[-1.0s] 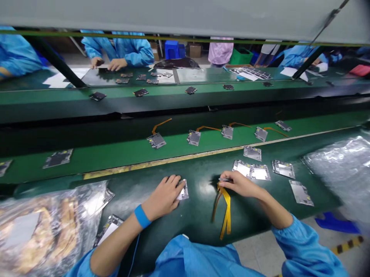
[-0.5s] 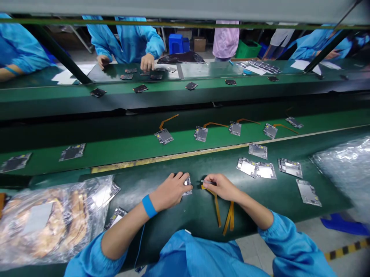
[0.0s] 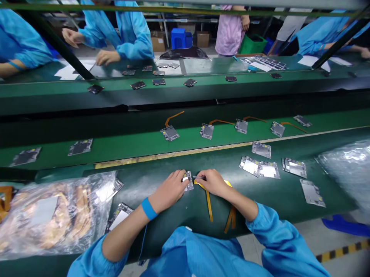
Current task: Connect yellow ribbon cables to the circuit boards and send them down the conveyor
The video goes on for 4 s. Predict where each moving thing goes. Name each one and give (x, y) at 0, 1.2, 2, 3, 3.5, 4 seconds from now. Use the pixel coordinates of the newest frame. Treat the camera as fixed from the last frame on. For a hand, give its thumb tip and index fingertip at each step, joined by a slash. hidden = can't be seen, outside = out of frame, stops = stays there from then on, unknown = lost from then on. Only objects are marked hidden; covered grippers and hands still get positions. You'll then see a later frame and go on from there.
grey circuit board: (188, 181) (189, 179) (189, 178) (149, 134) stops
grey circuit board: (80, 147) (80, 147) (80, 147) (80, 147) (120, 142) hidden
yellow ribbon cable: (208, 200) (209, 200) (210, 201) (157, 116) stops
yellow ribbon cable: (229, 220) (229, 220) (229, 220) (229, 220) (231, 211) (226, 205)
small black stick tool: hidden hidden hidden (237, 178) (231, 183) (231, 182)
left hand: (182, 187)/(187, 184) (185, 187)/(195, 183) (185, 187)/(195, 183) (129, 143)/(127, 133) (109, 151)/(113, 137) unknown
right hand: (197, 179)/(196, 183) (195, 180)/(195, 181) (194, 181)/(195, 181) (232, 177)/(233, 179) (230, 186)/(228, 183) (229, 184)/(230, 188)

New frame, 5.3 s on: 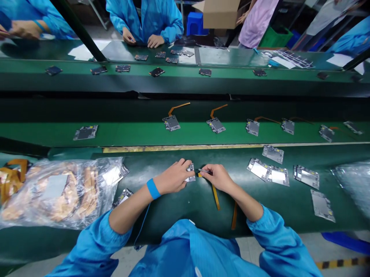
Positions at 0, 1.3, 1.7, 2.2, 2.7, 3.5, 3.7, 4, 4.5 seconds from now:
grey circuit board: (190, 172) (190, 173) (190, 172) (190, 172) (189, 170) (188, 173) (186, 170) (168, 133) (185, 122)
grey circuit board: (86, 133) (86, 133) (86, 133) (86, 133) (86, 133) (86, 133) (86, 133) (86, 133) (126, 131)
yellow ribbon cable: (214, 191) (208, 192) (207, 191) (208, 190) (208, 193) (212, 190) (209, 187) (184, 124) (209, 105)
small black stick tool: (204, 171) (202, 169) (201, 169) hidden hidden (201, 167) (213, 172) (229, 175) (241, 182)
left hand: (185, 180)/(191, 176) (187, 179)/(193, 176) (186, 179)/(191, 176) (188, 179)/(195, 175) (187, 177)/(195, 175) (181, 180)/(189, 170) (179, 178)/(186, 169) (170, 145)/(168, 132) (120, 142)/(126, 127)
right hand: (201, 173)/(201, 176) (200, 171)/(200, 175) (199, 171)/(199, 175) (199, 171)/(197, 172) (196, 168)/(195, 171) (202, 166)/(202, 169) (216, 171)/(216, 176) (229, 174)/(228, 179) (237, 182)/(235, 182)

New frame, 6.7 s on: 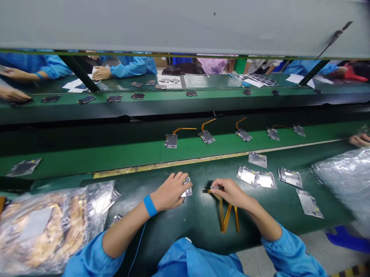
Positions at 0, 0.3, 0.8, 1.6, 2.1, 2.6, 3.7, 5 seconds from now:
grey circuit board: (186, 187) (187, 187) (187, 186) (186, 186) (187, 183) (187, 184) (164, 150) (165, 150)
grey circuit board: (24, 167) (24, 167) (24, 167) (24, 167) (24, 167) (24, 167) (24, 167) (150, 207)
yellow ribbon cable: (221, 209) (214, 206) (205, 205) (205, 204) (205, 205) (208, 207) (182, 139) (198, 136)
yellow ribbon cable: (227, 218) (227, 218) (227, 218) (227, 218) (227, 218) (227, 218) (229, 210) (221, 210)
small black stick tool: (214, 188) (205, 185) (198, 182) hidden hidden hidden (230, 184) (233, 188)
left hand: (183, 196)/(190, 187) (184, 194)/(190, 190) (184, 194)/(187, 189) (185, 192)/(190, 189) (183, 192)/(194, 187) (183, 192)/(193, 188) (159, 158)/(155, 145) (148, 217)/(157, 199)
right hand: (211, 190)/(212, 192) (201, 188)/(201, 190) (195, 184)/(195, 187) (195, 185)/(195, 186) (193, 185)/(194, 186) (191, 186)/(191, 186) (227, 185)/(226, 186) (226, 189)/(226, 192)

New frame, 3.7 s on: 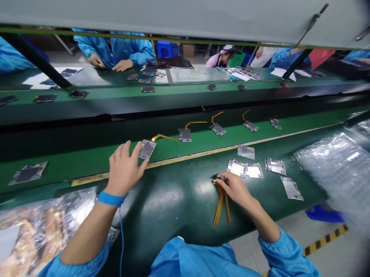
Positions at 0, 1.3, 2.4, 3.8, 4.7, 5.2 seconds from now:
grey circuit board: (146, 150) (188, 140) stops
grey circuit board: (28, 173) (137, 211) (168, 194) (167, 190) (167, 195) (146, 140)
yellow ribbon cable: (164, 137) (206, 128) stops
yellow ribbon cable: (220, 204) (208, 206) (189, 208) (189, 212) (182, 214) (176, 132)
yellow ribbon cable: hidden hidden (207, 214) (207, 214) (207, 214) (213, 206)
small black stick tool: (221, 178) (223, 181) (187, 185) hidden (186, 186) (220, 184)
left hand: (145, 158)/(141, 144) (137, 221)/(146, 201) (168, 202)/(175, 197) (167, 199)/(178, 192) (165, 201)/(179, 189) (116, 156)/(117, 144)
right hand: (217, 179)/(217, 180) (217, 183)/(217, 186) (185, 189)/(186, 193) (176, 187)/(178, 190) (185, 185)/(186, 187) (214, 185)/(215, 184)

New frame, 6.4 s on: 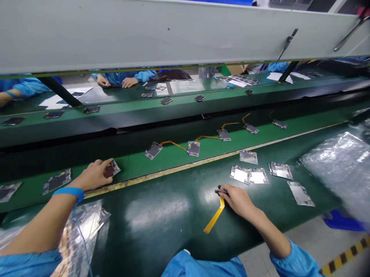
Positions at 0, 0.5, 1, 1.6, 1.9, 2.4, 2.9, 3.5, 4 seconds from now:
grey circuit board: (112, 169) (158, 180) (177, 200) (178, 201) (178, 200) (177, 198) stops
yellow ribbon cable: (217, 214) (227, 210) (222, 212) (206, 214) (202, 216) (202, 216) (202, 216) (204, 215) (205, 219)
small black stick tool: (222, 191) (227, 186) (216, 188) (199, 191) (194, 192) hidden hidden hidden hidden
left hand: (110, 174)/(111, 159) (156, 187)/(165, 167) (175, 204)/(183, 188) (178, 209)/(185, 203) (178, 208)/(182, 203) (177, 207)/(182, 203) (177, 206)/(190, 198) stops
right hand: (221, 192)/(221, 195) (225, 188)/(222, 188) (211, 191)/(214, 195) (195, 195)/(196, 198) (192, 196)/(193, 200) (192, 196)/(191, 199) (190, 195)/(188, 198) (194, 192)/(192, 194) (189, 196)/(189, 198)

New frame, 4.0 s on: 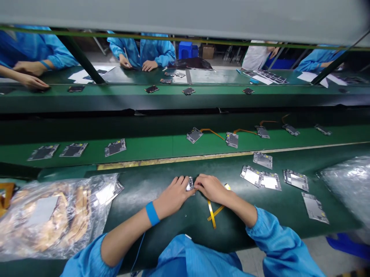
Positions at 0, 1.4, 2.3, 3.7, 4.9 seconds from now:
grey circuit board: (189, 184) (169, 138) stops
grey circuit board: (115, 147) (131, 146) (193, 184) stops
yellow ribbon cable: (211, 211) (187, 132) stops
yellow ribbon cable: (219, 210) (222, 207) (225, 205) (211, 205) (215, 208)
small black stick tool: hidden (233, 188) (223, 182) (202, 182) hidden
left hand: (186, 193)/(196, 188) (126, 151)/(131, 140) (182, 193)/(191, 179) (188, 193)/(192, 190) (190, 191)/(198, 188)
right hand: (196, 186)/(195, 188) (230, 189)/(229, 189) (218, 183)/(217, 186) (200, 184)/(198, 186) (199, 184)/(198, 186)

